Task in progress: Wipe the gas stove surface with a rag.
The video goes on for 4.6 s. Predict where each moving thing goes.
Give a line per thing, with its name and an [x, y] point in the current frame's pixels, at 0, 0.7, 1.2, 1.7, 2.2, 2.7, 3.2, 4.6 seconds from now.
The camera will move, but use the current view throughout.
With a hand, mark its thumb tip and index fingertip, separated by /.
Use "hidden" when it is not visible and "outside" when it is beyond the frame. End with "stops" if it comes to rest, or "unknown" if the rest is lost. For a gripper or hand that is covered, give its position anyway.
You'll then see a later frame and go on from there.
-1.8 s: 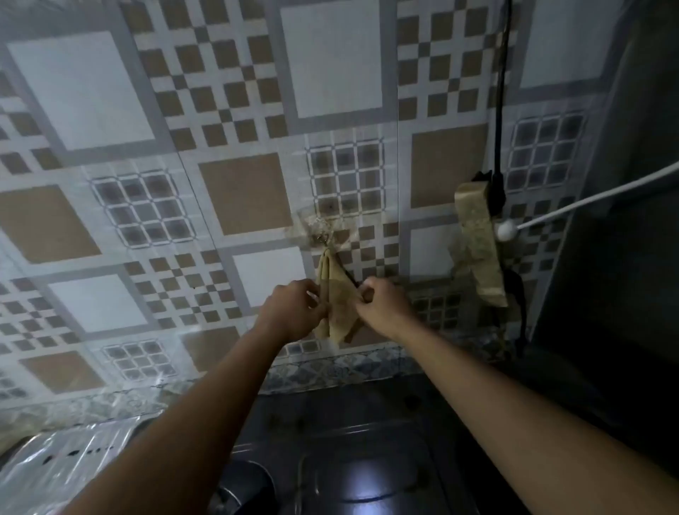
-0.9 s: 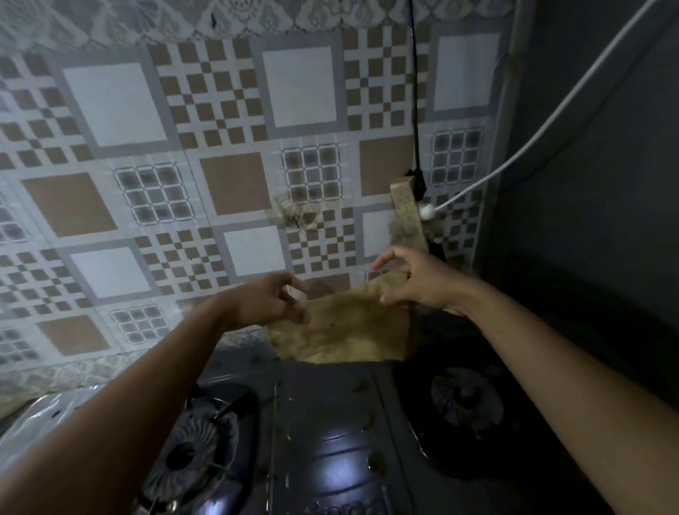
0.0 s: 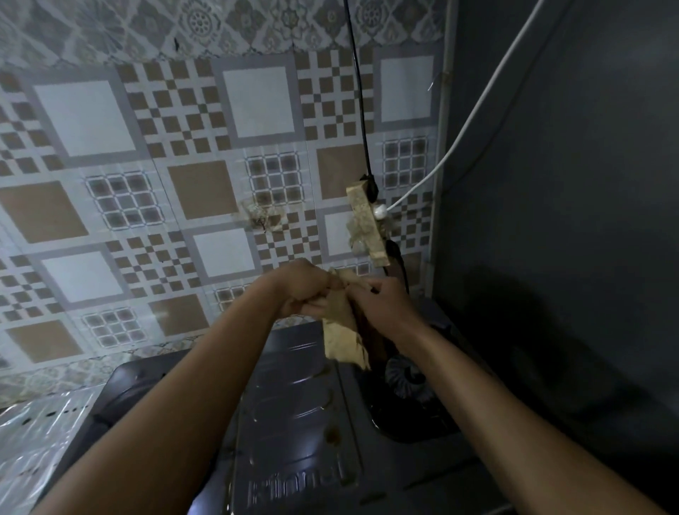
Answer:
tan cloth rag: [343, 324] [405, 258] [394, 311] [383, 312] [345, 322] [318, 330] [317, 347] [427, 490]
left hand: [343, 285]/[332, 295] [296, 324]/[287, 315] [297, 364]/[281, 329] [295, 362]/[279, 329] [293, 364]/[280, 327] [285, 365]/[270, 327] [284, 357]/[283, 333] [343, 450]/[333, 406]
right hand: [347, 285]/[345, 303] [409, 271]/[405, 261] [399, 305]/[405, 310] [374, 318]/[391, 304] [325, 336]/[336, 313] [297, 347]/[307, 319] [302, 365]/[302, 337] outside/[404, 461]

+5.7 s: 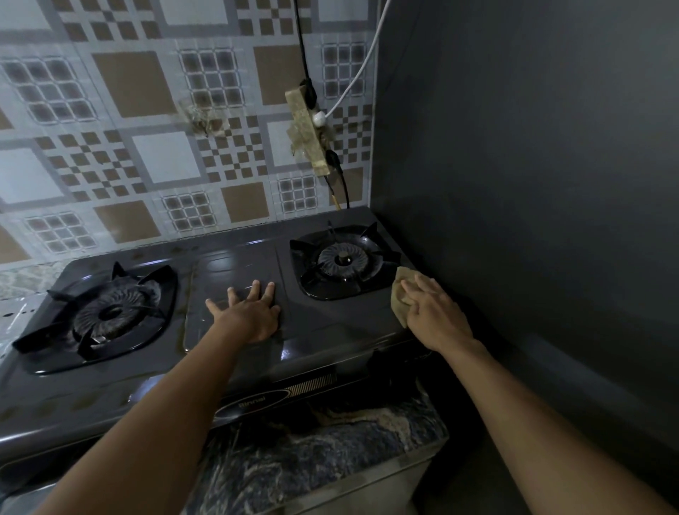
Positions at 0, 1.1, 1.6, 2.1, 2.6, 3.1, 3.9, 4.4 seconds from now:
tan cloth rag: [405, 291] [188, 365] [42, 399] outside [134, 383] [184, 325] [198, 255] [177, 250]
left hand: [277, 308]/[272, 280] [7, 357]/[31, 328] outside outside outside/[18, 367] [2, 368]/[26, 343] [44, 312]/[55, 290] [54, 304]/[61, 283]
right hand: [417, 301]/[404, 280] [166, 399]/[176, 351] [15, 449]/[34, 396] outside [139, 409]/[127, 364] [160, 341]/[181, 310] [188, 261]/[191, 247] [168, 249]/[171, 239]

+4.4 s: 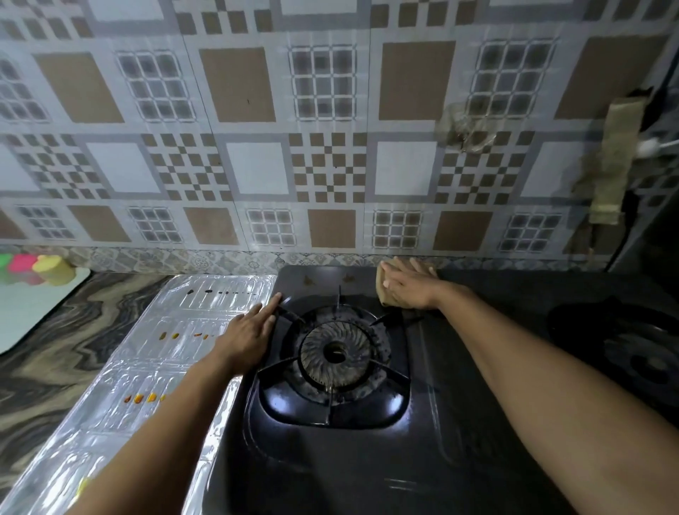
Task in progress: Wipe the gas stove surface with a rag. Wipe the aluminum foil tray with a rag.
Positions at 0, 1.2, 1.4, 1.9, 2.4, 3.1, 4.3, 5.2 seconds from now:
tan cloth rag: [390, 280] [303, 274] [303, 275] [304, 276] [273, 272] [183, 288] [167, 293] [239, 289]
left hand: [271, 316]/[277, 292] [272, 316]/[274, 293] [271, 315]/[272, 293] [270, 319]/[274, 294] [232, 325]/[232, 301] [135, 310]/[135, 290] [141, 325]/[146, 308] [141, 328]/[146, 309]
right hand: [386, 280]/[382, 263] [287, 296]/[286, 274] [284, 295]/[289, 291] [304, 259]/[301, 273] [303, 250]/[258, 249] [200, 278]/[188, 278] [158, 302]/[162, 284] [225, 299]/[234, 281]

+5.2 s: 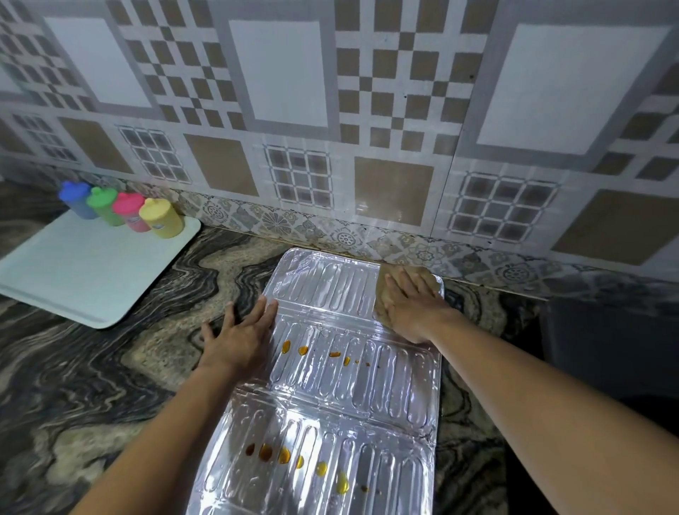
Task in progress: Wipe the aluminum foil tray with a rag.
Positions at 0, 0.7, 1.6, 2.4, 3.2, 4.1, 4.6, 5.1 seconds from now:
tan cloth rag: [401, 289] [448, 317] [279, 329] [325, 343] [408, 354] [276, 348] [354, 367] [389, 385]
left hand: [272, 327]/[276, 298] [277, 326]/[279, 298] [236, 389]/[247, 351] [242, 403]/[240, 348] [246, 403]/[242, 348] [239, 395]/[242, 348] [241, 395]/[243, 349] [234, 397]/[244, 349]
right hand: [383, 303]/[390, 274] [446, 304]/[441, 294] [257, 345]/[260, 307] [307, 357]/[310, 320] [393, 374]/[398, 324] [262, 377]/[260, 341] [344, 406]/[342, 357] [410, 412]/[391, 377]

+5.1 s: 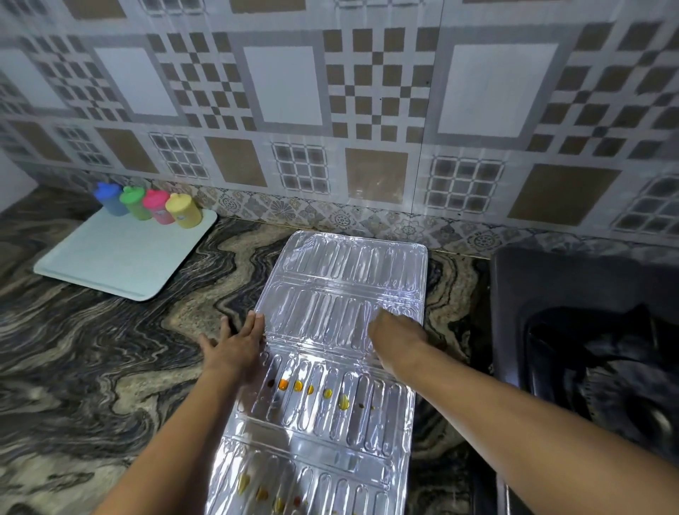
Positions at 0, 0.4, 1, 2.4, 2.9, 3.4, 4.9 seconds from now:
tan cloth rag: [380, 329] [393, 337] [253, 375] [281, 401] [363, 411] [376, 432] [300, 392]
left hand: [256, 345]/[262, 309] [254, 345]/[253, 318] [220, 430]/[226, 391] [207, 435]/[218, 387] [208, 436]/[218, 389] [203, 446]/[219, 388] [214, 441]/[220, 389]
right hand: [396, 347]/[382, 325] [374, 310]/[376, 320] [237, 339]/[238, 354] [270, 400]/[273, 357] [348, 407]/[353, 364] [370, 402]/[368, 381] [283, 428]/[287, 376]

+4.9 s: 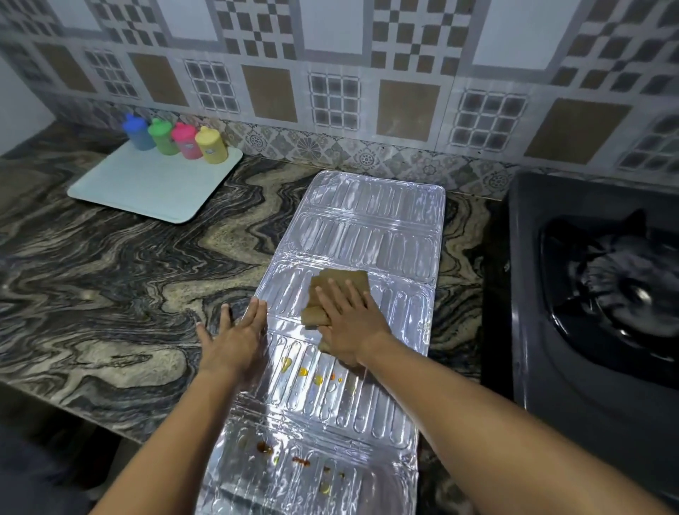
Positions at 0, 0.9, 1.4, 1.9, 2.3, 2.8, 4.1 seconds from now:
tan cloth rag: [333, 298] [403, 312] [309, 291] [251, 358] [253, 352] [314, 374] hidden
left hand: [257, 335]/[261, 294] [256, 340]/[263, 294] [238, 339]/[243, 309] [225, 407]/[232, 372] [226, 407]/[227, 368] [220, 414]/[224, 365] [242, 415]/[229, 379]
right hand: [319, 325]/[321, 286] [422, 316]/[417, 295] [318, 292]/[282, 278] [238, 407]/[246, 357] [235, 379]/[239, 333] [303, 398]/[305, 350] [404, 420]/[398, 386]

